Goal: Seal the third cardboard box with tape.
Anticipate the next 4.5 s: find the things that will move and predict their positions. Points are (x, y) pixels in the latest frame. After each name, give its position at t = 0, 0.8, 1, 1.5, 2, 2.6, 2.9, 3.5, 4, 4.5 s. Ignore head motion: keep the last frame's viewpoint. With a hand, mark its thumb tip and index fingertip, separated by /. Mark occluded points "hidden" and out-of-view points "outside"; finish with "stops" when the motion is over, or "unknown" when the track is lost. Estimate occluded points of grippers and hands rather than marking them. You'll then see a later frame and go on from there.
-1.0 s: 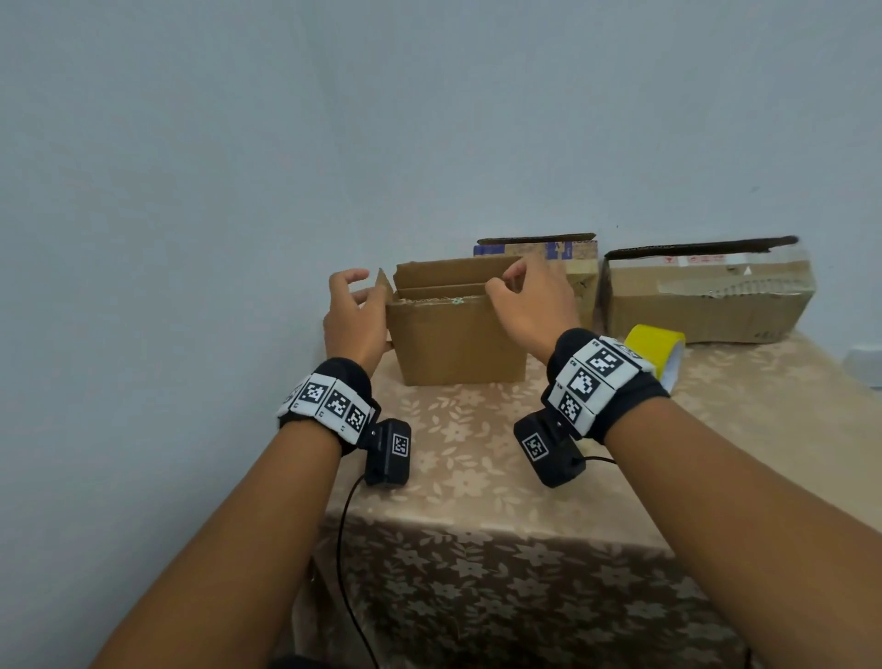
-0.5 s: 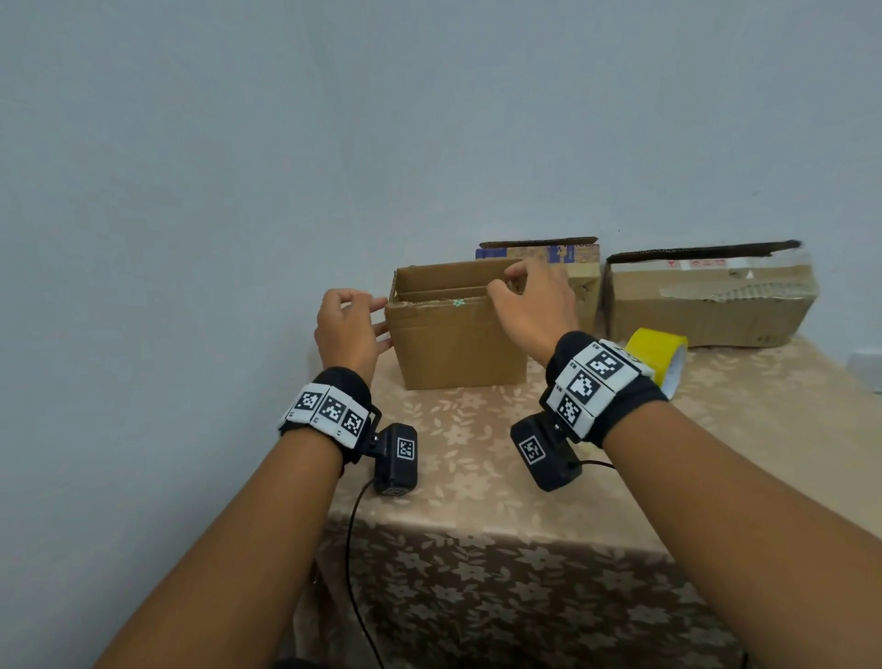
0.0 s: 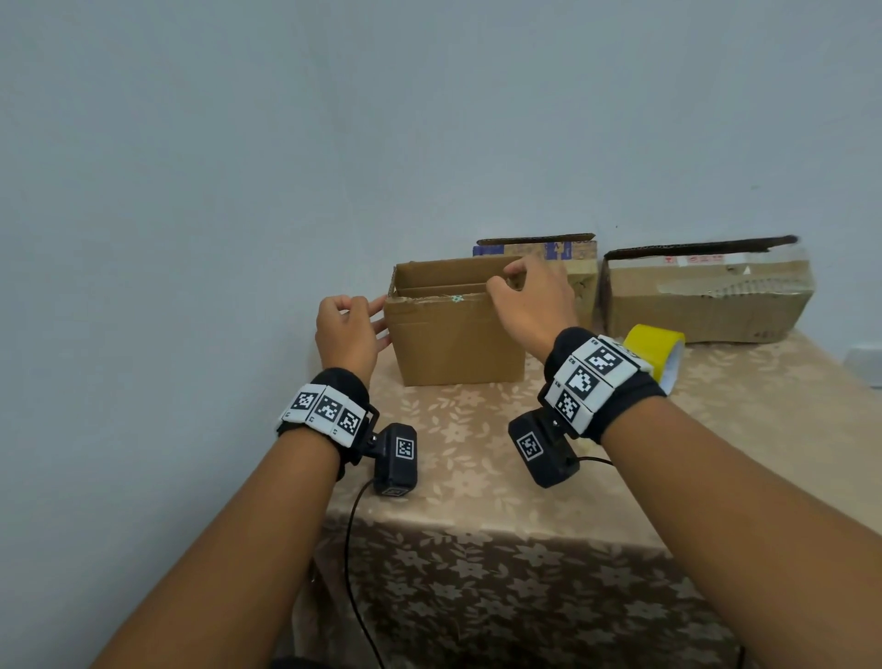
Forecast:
plain brown open cardboard box: (456, 326) (404, 303) (404, 305) (420, 315) (422, 309) (422, 285) stops
yellow tape roll: (655, 356) (655, 356) (655, 356) (655, 356) (655, 356) (655, 356) (655, 356) (655, 356) (628, 344) (577, 347)
left hand: (357, 306)/(360, 300) (318, 300)/(323, 300) (318, 296)/(325, 298) (341, 293)/(338, 305) (379, 311)/(366, 293) (418, 315)/(387, 298) (443, 317)/(434, 306) (600, 312)/(592, 316) (614, 348)/(588, 261) (541, 347)/(579, 283)
right hand: (495, 277)/(502, 272) (442, 261)/(442, 243) (456, 257)/(449, 241) (494, 298)/(492, 287) (500, 285)/(547, 280) (490, 305)/(486, 301) (500, 297)/(493, 295) (635, 250)/(618, 235) (688, 254)/(679, 244) (625, 316)/(612, 314)

